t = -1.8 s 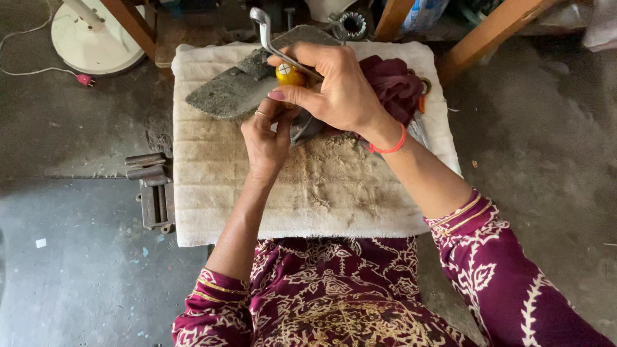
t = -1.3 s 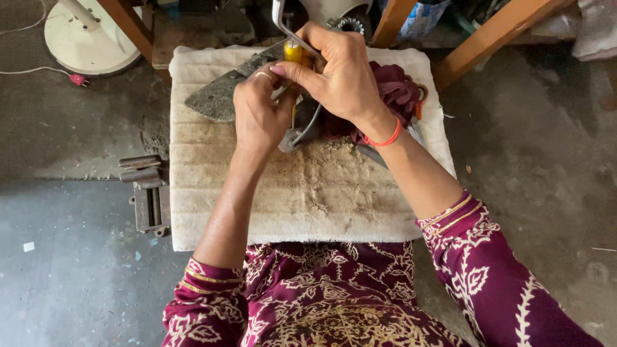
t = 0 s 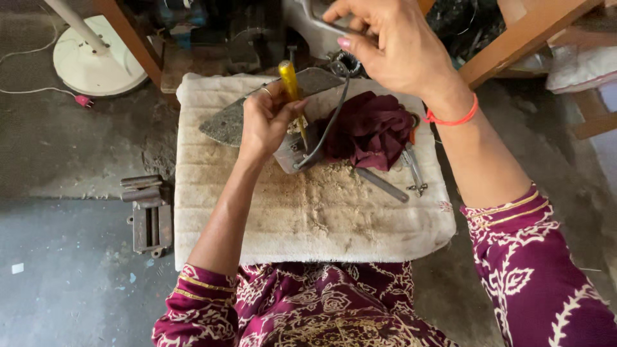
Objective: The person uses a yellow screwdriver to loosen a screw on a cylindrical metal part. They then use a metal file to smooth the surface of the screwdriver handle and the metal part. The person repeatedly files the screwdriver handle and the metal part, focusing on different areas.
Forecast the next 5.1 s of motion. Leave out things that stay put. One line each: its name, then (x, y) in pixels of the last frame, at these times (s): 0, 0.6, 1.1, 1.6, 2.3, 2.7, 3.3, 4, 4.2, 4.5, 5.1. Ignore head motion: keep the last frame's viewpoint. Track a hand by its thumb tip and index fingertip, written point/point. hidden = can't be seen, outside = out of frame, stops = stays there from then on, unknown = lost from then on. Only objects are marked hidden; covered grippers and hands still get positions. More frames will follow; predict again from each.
yellow screwdriver: (294, 96) (303, 95) (299, 94) (296, 92) (314, 105) (307, 100) (307, 108) stops
steel offset ring spanner: (359, 34) (374, 70) (379, 56) (383, 40) (380, 50) (385, 61) (361, 84) (359, 83) hidden hidden hidden
left hand: (299, 104)/(301, 89) (304, 103)/(306, 84) (301, 104)/(304, 86) (303, 98)/(303, 92) (313, 113)/(313, 96) (310, 108)/(311, 90) (304, 117)/(309, 98) (299, 116)/(307, 100) (299, 117)/(308, 98) (300, 117)/(308, 97) (301, 118)/(311, 101)
right hand: (341, 39)/(333, 16) (359, 69)/(350, 53) (333, 57)/(314, 61) (378, 32)/(372, 38) (353, 51)/(345, 36) (362, 57)/(349, 41) (337, 82)/(322, 73) (382, 72)/(356, 68) (372, 69)/(344, 67) (366, 66)/(336, 65) (359, 74)/(328, 73)

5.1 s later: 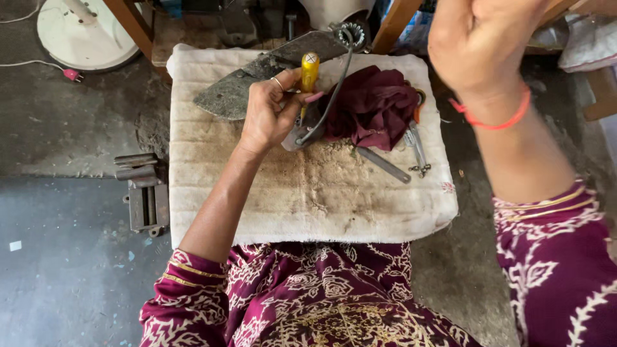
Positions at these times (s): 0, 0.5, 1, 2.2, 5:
yellow screwdriver: (308, 84) (297, 79) (284, 92) (284, 87) (276, 83)
steel offset ring spanner: hidden (421, 2) (431, 53) (422, 62) hidden
left hand: (301, 94)/(312, 75) (298, 86)/(303, 73) (291, 98)/(277, 98) (292, 92)/(280, 96) (287, 91)/(280, 88)
right hand: (365, 44)/(332, 42) (441, 17)/(424, 24) (410, 42)/(405, 20) (401, 53)/(399, 30) unknown

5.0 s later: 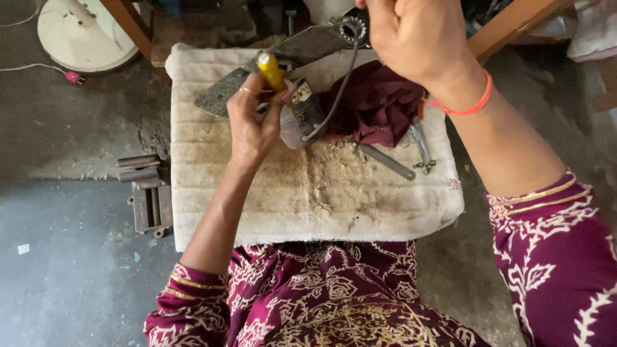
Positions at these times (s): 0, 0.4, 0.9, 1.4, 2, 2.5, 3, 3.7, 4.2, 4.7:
yellow screwdriver: (277, 82) (312, 130) (263, 118) (268, 105) (275, 88) (282, 88) (281, 78) (286, 88) (288, 82) (293, 83)
steel offset ring spanner: hidden (415, 45) (420, 51) (407, 55) (361, 41) (324, 29) (308, 20) (334, 70) hidden hidden
left hand: (288, 90)/(281, 87) (310, 135)/(306, 121) (265, 121)/(259, 103) (274, 106)/(262, 100) (281, 93)/(280, 92) (282, 93)/(279, 93) (286, 90)/(281, 82) (290, 92)/(285, 77) (293, 94)/(285, 81) (300, 101)/(290, 82)

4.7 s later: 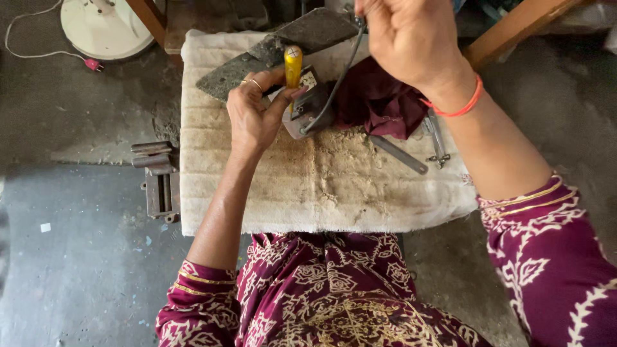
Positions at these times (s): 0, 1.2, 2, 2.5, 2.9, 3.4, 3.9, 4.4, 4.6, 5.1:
yellow screwdriver: (292, 77) (295, 113) (382, 134) (367, 136) stops
dusty fan motor with blades: (287, 73) (287, 73) (287, 73) (283, 88) (275, 111) (269, 123) (269, 124) (284, 86) (283, 86) (279, 90)
left hand: (298, 96)/(287, 76) (298, 118)/(288, 111) (350, 134)/(345, 108) (286, 107)/(260, 75) (268, 161)/(249, 138) (285, 186)/(230, 161) (260, 148)/(223, 130) (247, 79)/(247, 68) (256, 81)/(249, 59) (248, 77)/(249, 59)
right hand: (334, 49)/(302, 38) (371, 151)/(384, 130) (374, 145)/(378, 138) (356, 144)/(373, 127) (361, 95)/(345, 89) (320, 102)/(311, 99) (320, 95)/(302, 100) (340, 105)/(332, 97) (305, 137)/(321, 116) (302, 143)/(325, 120)

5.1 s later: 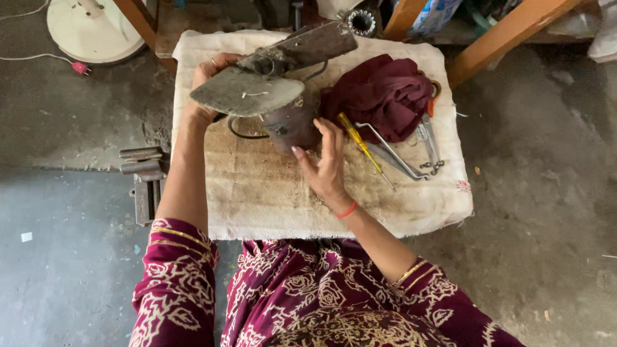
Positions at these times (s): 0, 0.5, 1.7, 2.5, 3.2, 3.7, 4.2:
yellow screwdriver: (363, 147) (357, 134) (277, 76) (271, 74) (279, 79) (283, 69) (297, 69)
steel offset ring spanner: (390, 149) (390, 149) (390, 149) (391, 148) (389, 147) (422, 43) hidden
dusty fan motor with blades: (275, 90) (266, 93) (287, 98) stops
left hand: (243, 76)/(244, 58) (211, 98)/(204, 70) (281, 60)/(272, 48) (277, 60)/(263, 42) (288, 71)/(272, 58) (294, 70)/(276, 57) (300, 80)/(296, 53)
right hand: (298, 143)/(321, 119) (349, 137)/(355, 127) (371, 140)/(379, 130) (373, 140)/(382, 131) (377, 142)/(386, 140) (386, 48)/(386, 39) unknown

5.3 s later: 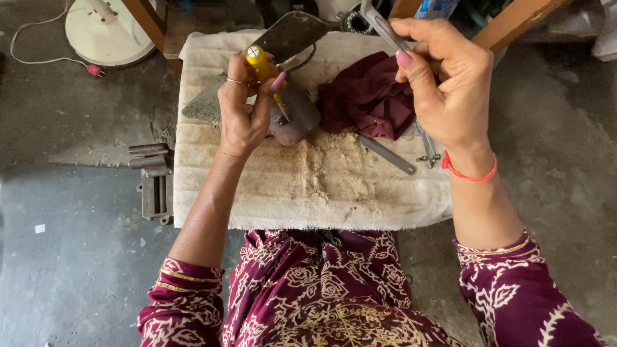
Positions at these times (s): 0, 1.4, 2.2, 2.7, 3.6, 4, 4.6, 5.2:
yellow screwdriver: (269, 81) (268, 84) (276, 82) (283, 85) (283, 86) (286, 81) (306, 106) (279, 89)
steel offset ring spanner: (413, 58) (397, 76) (382, 68) (330, 56) (329, 68) (325, 73) (317, 81) (428, 24)
left hand: (274, 75)/(265, 55) (274, 81)/(264, 62) (282, 83)/(271, 64) (293, 90)/(283, 67) (293, 91)/(284, 68) (295, 93)/(288, 69) (306, 107)/(301, 93) (286, 91)/(280, 70)
right hand: (398, 50)/(398, 34) (384, 66)/(380, 50) (368, 64)/(362, 46) (321, 57)/(285, 40) (340, 51)/(309, 39) (335, 28)/(306, 15) (336, 28)/(321, 25) (430, 22)/outside

